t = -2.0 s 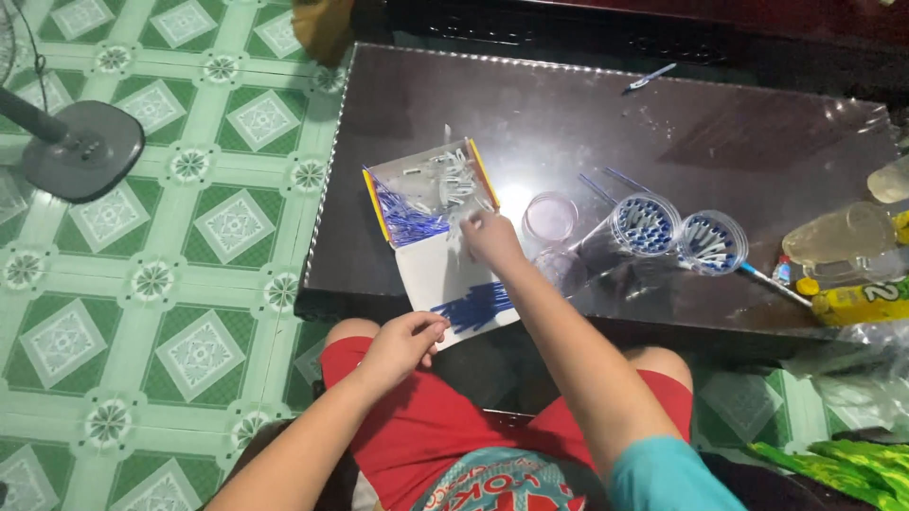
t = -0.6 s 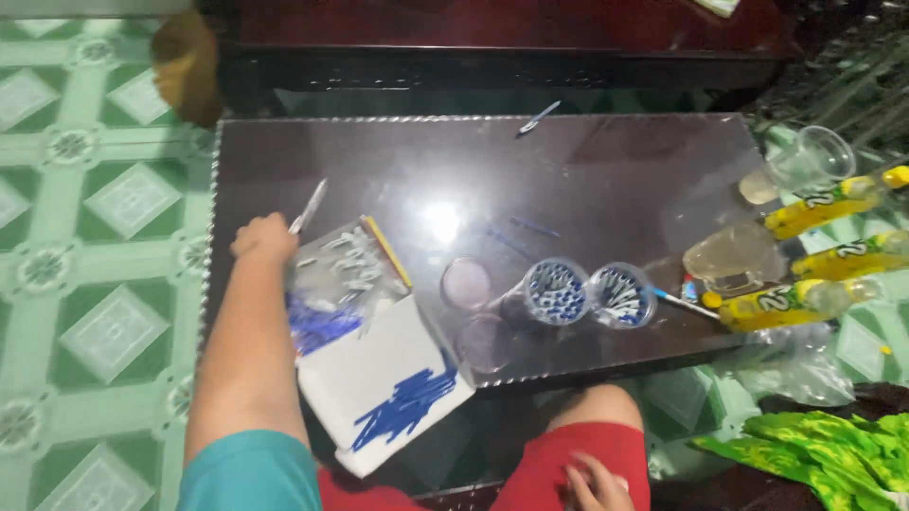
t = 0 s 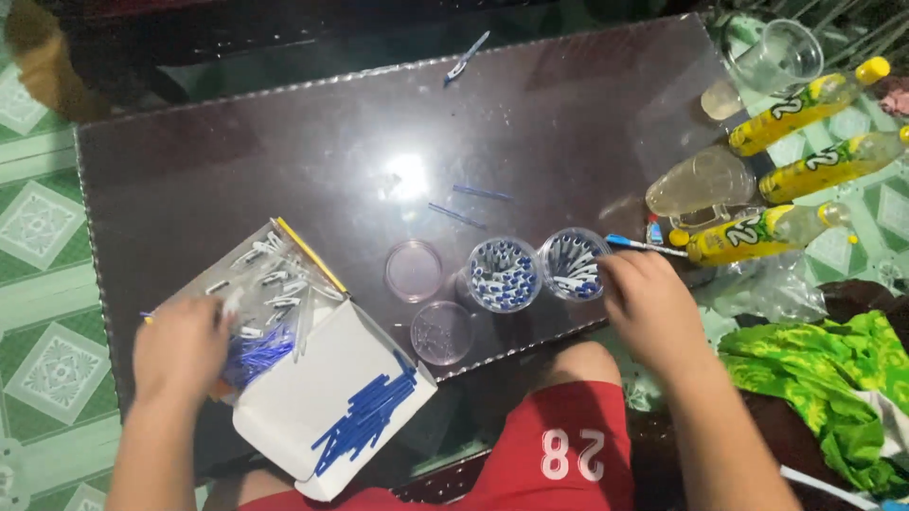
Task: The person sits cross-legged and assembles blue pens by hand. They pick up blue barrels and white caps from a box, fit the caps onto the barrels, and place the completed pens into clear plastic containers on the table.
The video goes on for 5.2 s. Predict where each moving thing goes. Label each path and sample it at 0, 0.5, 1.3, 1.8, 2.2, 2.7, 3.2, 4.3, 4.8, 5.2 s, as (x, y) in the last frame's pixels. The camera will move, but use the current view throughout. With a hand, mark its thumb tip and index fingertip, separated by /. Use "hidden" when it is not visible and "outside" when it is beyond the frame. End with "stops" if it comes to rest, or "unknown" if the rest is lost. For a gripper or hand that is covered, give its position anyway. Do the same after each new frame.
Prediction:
white and blue pen: hidden hidden hidden hidden (547, 429) outside outside hidden (298, 473) (344, 505)
left hand: (226, 312)/(212, 323) (261, 406)/(251, 389) (209, 495)/(214, 468) (217, 493)/(219, 466) outside outside outside outside/(303, 495) (284, 510)/(298, 470) outside/(356, 493)
right hand: (601, 291)/(604, 280) (574, 291)/(569, 290) (567, 302)/(552, 303) (563, 291)/(571, 302) (582, 461)/(557, 456) outside outside (325, 438)/(315, 425) (364, 407)/(360, 378) (356, 492)/(350, 476)

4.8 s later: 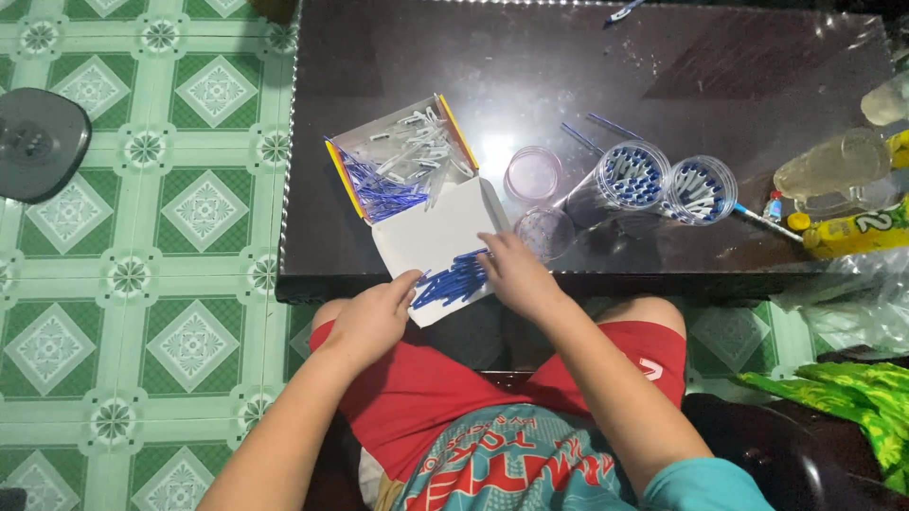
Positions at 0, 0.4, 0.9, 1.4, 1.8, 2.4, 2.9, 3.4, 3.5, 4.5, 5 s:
white and blue pen: (423, 277) (450, 316) (425, 293) (425, 288) hidden hidden hidden hidden hidden hidden hidden
white and blue pen: hidden hidden hidden hidden hidden hidden hidden hidden hidden (522, 372) (486, 361)
blue pen barrel: hidden hidden hidden hidden hidden hidden hidden hidden hidden (546, 369) (569, 327)
left hand: (410, 295)/(420, 279) (444, 324)/(459, 313) (423, 297)/(438, 289) (419, 307)/(416, 290) (435, 371)/(423, 357) (413, 160)/(412, 160) (414, 186)/(418, 164) (374, 313)/(373, 282) (391, 332)/(390, 306) (483, 388)/(520, 361) (440, 386)/(478, 355)
right hand: (479, 254)/(478, 236) (462, 309)/(457, 300) (490, 195)/(491, 194) (423, 265)/(415, 270) (443, 320)/(437, 327) (604, 221)/(596, 203) (689, 215)/(677, 199) (669, 195)/(668, 195) (681, 190)/(675, 183) (551, 364)/(565, 400) (589, 322)/(593, 353)

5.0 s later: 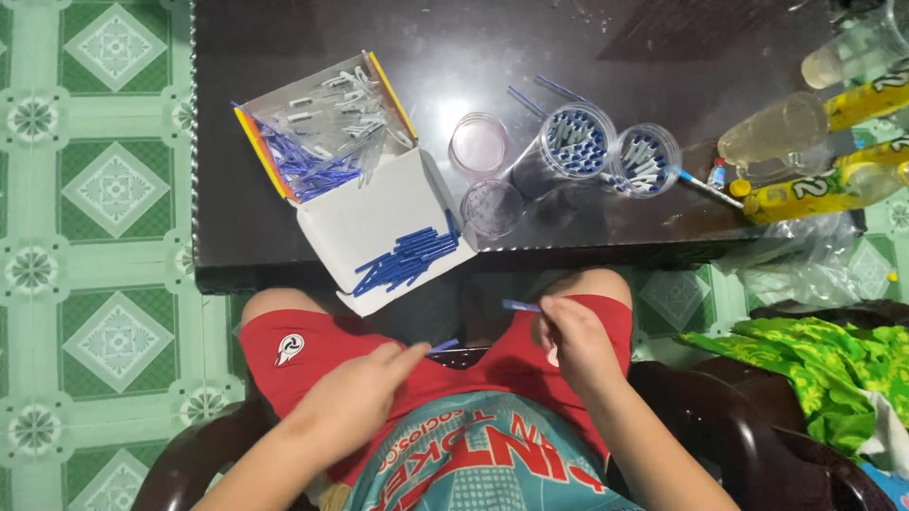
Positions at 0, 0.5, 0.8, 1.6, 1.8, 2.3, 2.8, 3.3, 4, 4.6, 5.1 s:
white and blue pen: (433, 349) (354, 318) (369, 303) (308, 282) (293, 277) (308, 285) (322, 293) hidden hidden hidden hidden
blue pen barrel: (521, 307) (437, 254) hidden hidden hidden hidden hidden hidden hidden hidden hidden
left hand: (383, 381)/(425, 344) (355, 328)/(372, 307) (366, 318)/(379, 312) (288, 272)/(294, 263) (293, 284)/(295, 256) (368, 344)/(356, 329) (321, 303)/(321, 290) (339, 202)/(347, 183) (370, 222)/(379, 191) (389, 354)/(390, 333) (500, 441)/(506, 435)
right hand: (542, 300)/(546, 333) (447, 258)/(446, 247) (380, 307)/(373, 287) (337, 167)/(338, 152) (324, 223)/(327, 196) (347, 314)/(345, 325) (480, 212)/(478, 195) (515, 309)/(501, 292) (634, 172)/(640, 152) (645, 136)/(636, 140) (539, 436)/(545, 431)

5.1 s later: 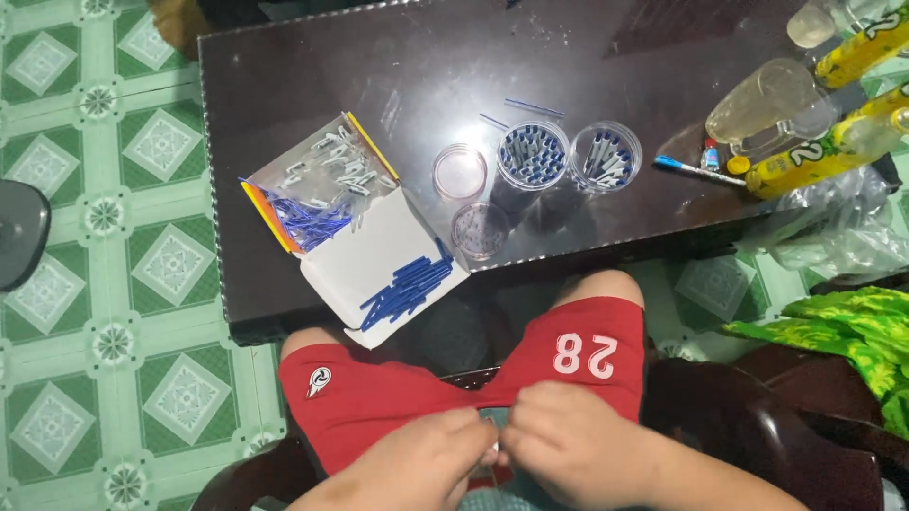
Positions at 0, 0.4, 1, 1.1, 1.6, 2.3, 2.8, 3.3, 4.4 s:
white and blue pen: (497, 446) (436, 409) (372, 369) (369, 362) (231, 329) (250, 210) hidden hidden hidden
blue pen barrel: hidden (472, 394) (426, 289) (416, 296) hidden hidden hidden hidden hidden
left hand: (482, 457)/(489, 450) (428, 455)/(434, 407) (362, 392)/(374, 361) (358, 384)/(367, 353) (272, 255)/(272, 240) (335, 202)/(337, 208) (352, 174)/(353, 165) (568, 212)/(582, 146) (569, 180)/(579, 144)
right hand: (500, 448)/(512, 443) (486, 374)/(506, 398) (437, 286)/(447, 300) (424, 286)/(434, 277) (334, 175)/(329, 190) (372, 196)/(367, 209) (497, 236)/(490, 213) (597, 176)/(599, 170) (583, 160)/(583, 155)

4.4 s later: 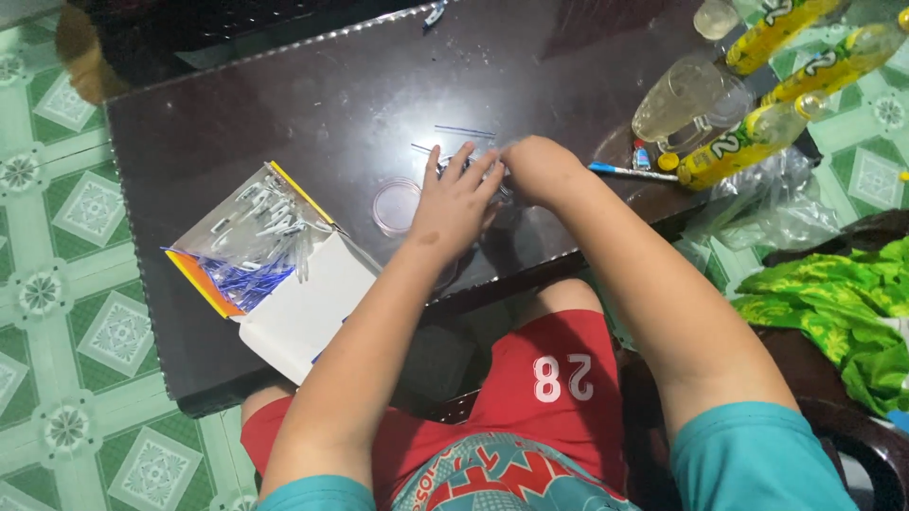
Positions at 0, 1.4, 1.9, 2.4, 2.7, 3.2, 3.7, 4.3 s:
white and blue pen: hidden (438, 391) (405, 416) (365, 431) (366, 433) (360, 425) (301, 401) (289, 449)
blue pen barrel: hidden hidden (429, 386) (399, 383) (413, 363) (424, 352) (379, 329) (360, 341)
left hand: (497, 202)/(500, 166) (401, 425)/(414, 407) (385, 439)/(409, 396) (356, 454)/(382, 404) (360, 447)/(385, 409) (361, 431)/(377, 414) (305, 408)/(322, 385) (361, 434)/(350, 419)
right hand: (509, 180)/(509, 174) (461, 363)/(479, 398) (435, 356)/(462, 399) (414, 368)/(426, 397) (430, 353)/(437, 381) (441, 343)/(446, 366) (392, 329)/(394, 320) (331, 394)/(323, 414)

